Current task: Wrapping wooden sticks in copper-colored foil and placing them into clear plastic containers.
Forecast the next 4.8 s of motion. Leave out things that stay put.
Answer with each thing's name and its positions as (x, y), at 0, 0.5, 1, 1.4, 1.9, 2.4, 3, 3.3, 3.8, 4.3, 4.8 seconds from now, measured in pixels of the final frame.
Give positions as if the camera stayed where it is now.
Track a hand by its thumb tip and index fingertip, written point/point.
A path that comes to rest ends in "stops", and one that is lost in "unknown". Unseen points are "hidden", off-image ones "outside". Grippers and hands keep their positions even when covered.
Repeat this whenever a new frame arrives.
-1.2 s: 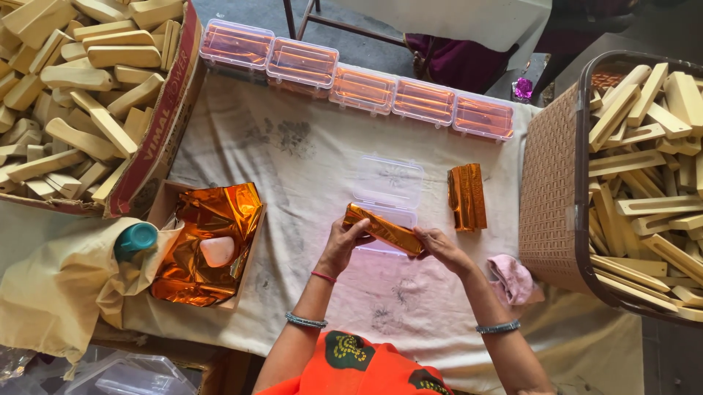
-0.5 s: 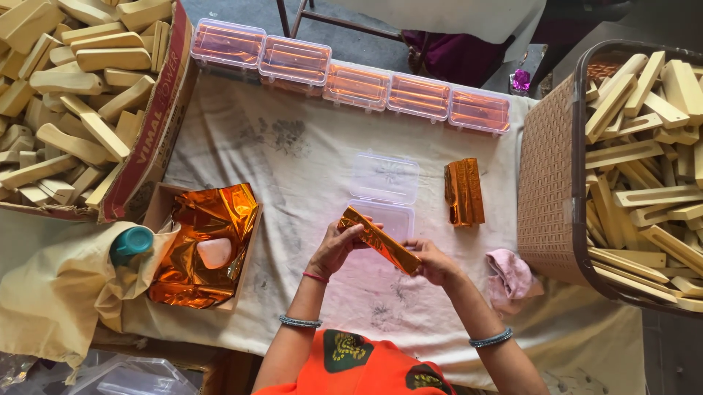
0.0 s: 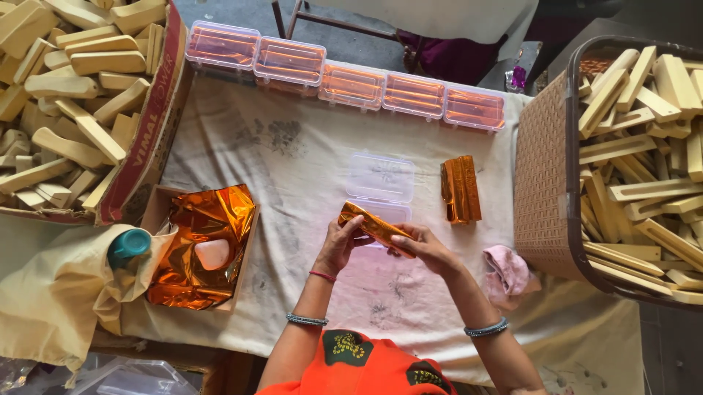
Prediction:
copper foil-wrapped stick: (378, 229) (378, 227) (374, 219) (374, 217) (370, 219) (369, 225) (376, 219) (376, 219) (376, 214) stops
left hand: (360, 217)/(368, 215) (359, 215)/(363, 215) (365, 214)/(366, 211) (365, 223)/(363, 221) (360, 243)/(357, 238) (352, 239)/(351, 219) (348, 230)/(350, 216) (345, 230)/(349, 213) (352, 230)/(347, 209) (349, 227)/(343, 213) (354, 236)/(343, 213)
right hand: (395, 239)/(389, 229) (419, 240)/(422, 257) (376, 231)/(373, 206) (374, 223)/(371, 207) (374, 224)/(365, 210) (374, 227)/(366, 215) (397, 228)/(394, 207) (398, 229)/(402, 210) (401, 226)/(403, 206) (403, 216)/(410, 212) (395, 222)/(398, 202)

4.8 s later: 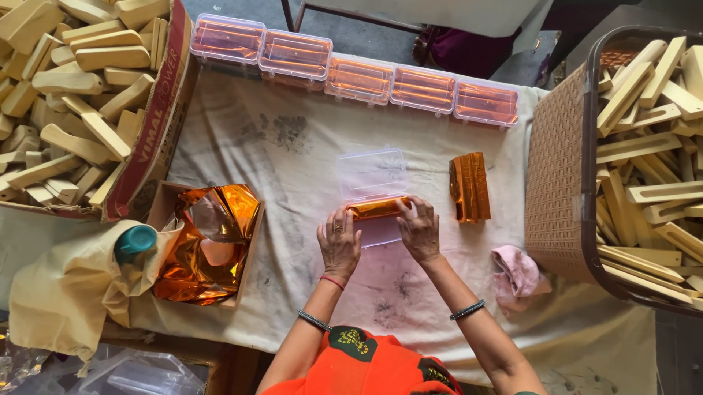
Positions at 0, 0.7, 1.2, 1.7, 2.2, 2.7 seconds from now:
copper foil-wrapped stick: (462, 189) (462, 189) (462, 189) (458, 181) (452, 183) (416, 239)
left hand: (359, 233)/(348, 210) (360, 236)/(349, 213) (331, 233)/(334, 227) (335, 236)/(337, 228) (333, 237)/(334, 230) (363, 221)/(385, 214)
right hand: (401, 219)/(403, 198) (428, 214)/(431, 201) (468, 197)/(474, 195) (453, 199)/(466, 193) (446, 203)/(462, 190) (444, 254)/(425, 233)

